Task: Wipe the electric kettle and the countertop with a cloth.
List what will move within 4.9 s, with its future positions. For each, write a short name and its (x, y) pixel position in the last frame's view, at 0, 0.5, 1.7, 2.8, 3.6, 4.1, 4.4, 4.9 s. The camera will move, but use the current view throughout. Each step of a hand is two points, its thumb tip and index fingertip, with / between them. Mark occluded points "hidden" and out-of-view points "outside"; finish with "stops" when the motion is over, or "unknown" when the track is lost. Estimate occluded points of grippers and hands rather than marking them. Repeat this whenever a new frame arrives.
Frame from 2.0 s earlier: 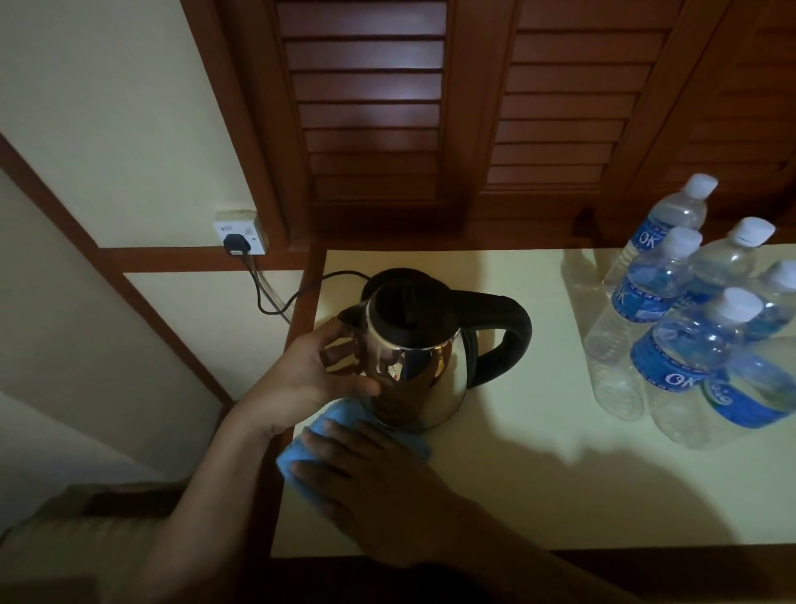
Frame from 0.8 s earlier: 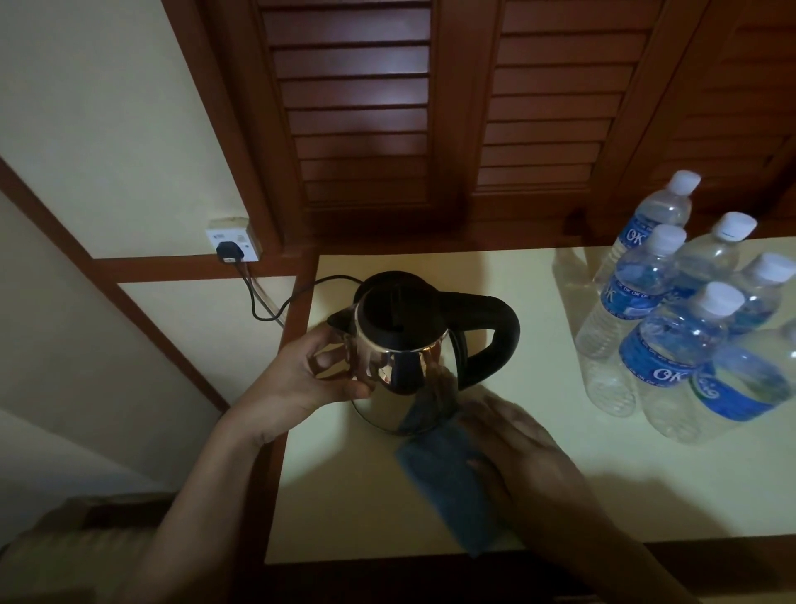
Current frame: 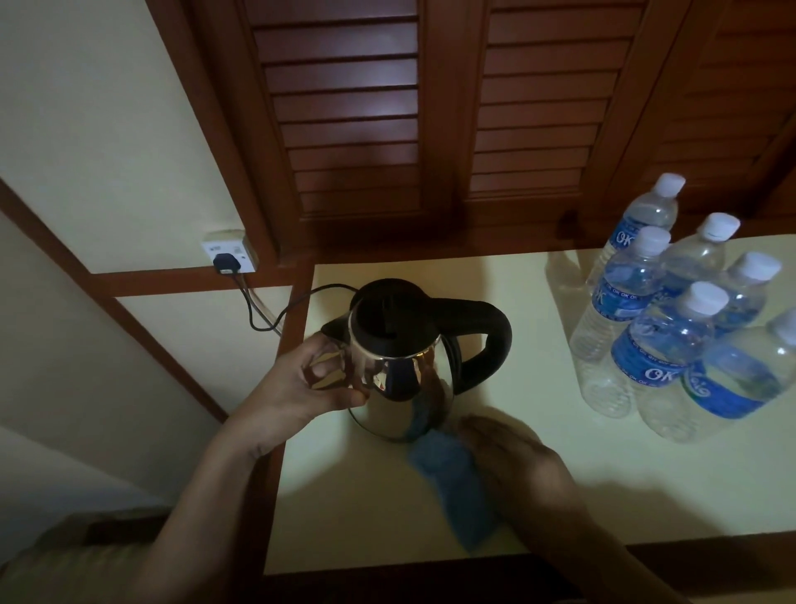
steel electric kettle with black handle: (397, 366) (397, 364) (397, 364) (400, 359) (400, 355) stops
blue cleaning cloth: (458, 486) (430, 390) (412, 389) (389, 405) (380, 392) (375, 385) (360, 386) (395, 384)
left hand: (361, 401)/(362, 352) (358, 399)/(359, 354) (360, 402)/(357, 358) (365, 394)/(333, 346) unknown
right hand: (476, 448)/(454, 425) (441, 373)/(436, 367) (401, 427)/(430, 364) (438, 377)/(506, 293) unknown

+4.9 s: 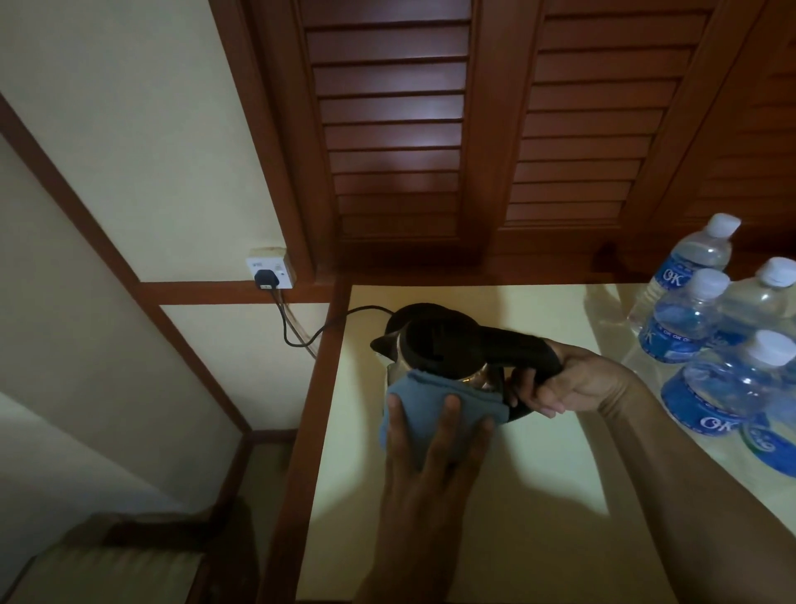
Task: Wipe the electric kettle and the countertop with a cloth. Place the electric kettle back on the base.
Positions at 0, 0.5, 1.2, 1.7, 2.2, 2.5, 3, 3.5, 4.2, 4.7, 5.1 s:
steel electric kettle with black handle: (442, 377) (443, 380) (442, 380) (440, 381) (440, 382) (439, 380) (459, 369) (443, 327) (426, 283) (427, 294) (430, 295)
blue cleaning cloth: (438, 413) (402, 421) (390, 403) (379, 398) (370, 448) (378, 463) (394, 468) (408, 463) stops
left hand: (453, 464)/(475, 421) (418, 443)/(397, 386) (396, 426)/(385, 346) (376, 407)/(381, 387) (374, 486)/(392, 450) (375, 471)/(391, 431) (391, 575)/(424, 486) (403, 399)/(386, 362) (416, 324)/(399, 254) (417, 337)/(400, 262) (418, 335)/(400, 258)
right hand: (529, 394)/(521, 396) (525, 397)/(492, 395) (525, 396)/(499, 388) (523, 396)/(497, 388) (520, 393)/(497, 386) (520, 393)/(497, 383) (537, 365)/(516, 357) (521, 313)/(507, 309) (488, 276)/(472, 286) (492, 283)/(490, 281) (492, 288)/(499, 285)

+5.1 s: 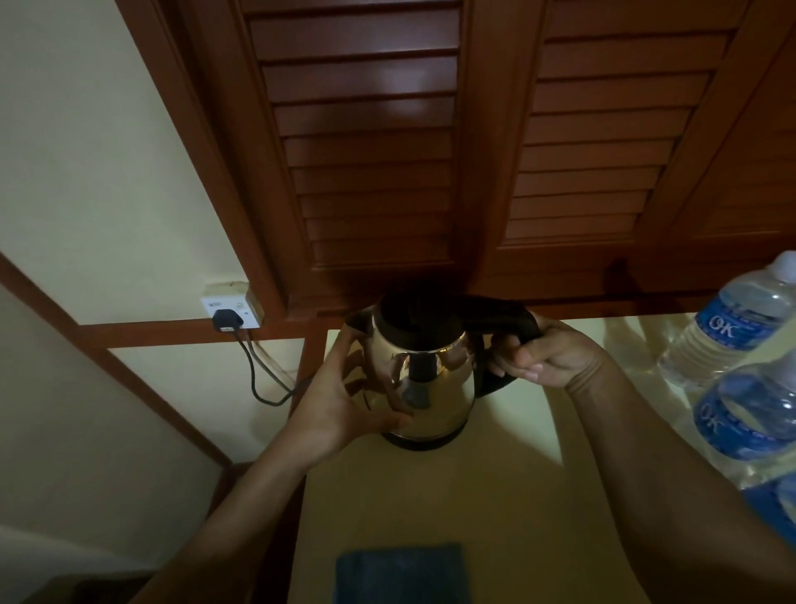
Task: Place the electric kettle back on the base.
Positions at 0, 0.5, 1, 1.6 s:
left hand: (409, 422)/(382, 319) (410, 430)/(380, 324) (405, 434)/(391, 341) (413, 434)/(385, 339)
right hand: (502, 360)/(510, 352) (500, 338)/(478, 321) (508, 296)/(484, 303) (500, 298)/(496, 311)

